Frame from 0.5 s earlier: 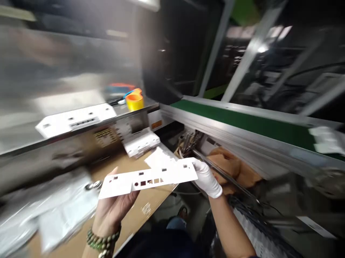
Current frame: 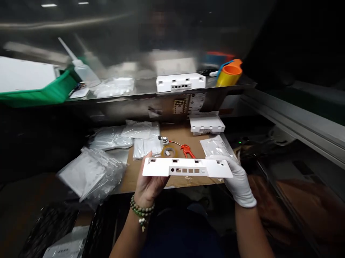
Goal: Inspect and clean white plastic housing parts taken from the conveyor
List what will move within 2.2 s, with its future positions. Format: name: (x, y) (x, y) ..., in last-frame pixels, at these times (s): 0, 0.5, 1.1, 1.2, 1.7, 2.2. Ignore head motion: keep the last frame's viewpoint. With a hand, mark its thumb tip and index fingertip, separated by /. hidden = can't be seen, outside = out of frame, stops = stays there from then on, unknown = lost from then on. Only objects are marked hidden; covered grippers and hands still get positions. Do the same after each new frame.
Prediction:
white plastic router housing: (187, 168) (175, 171) (157, 165) (157, 166) (154, 166) (153, 170)
left hand: (152, 152)/(168, 148) (138, 172)/(157, 154) (118, 183)/(133, 159) (117, 185)/(132, 161) (120, 169)/(131, 161) (130, 175)/(130, 174)
right hand: (213, 166)/(212, 160) (203, 163)/(202, 158) (200, 171)/(200, 160) (200, 173)/(201, 162) (192, 174)/(193, 165) (183, 174)/(184, 166)

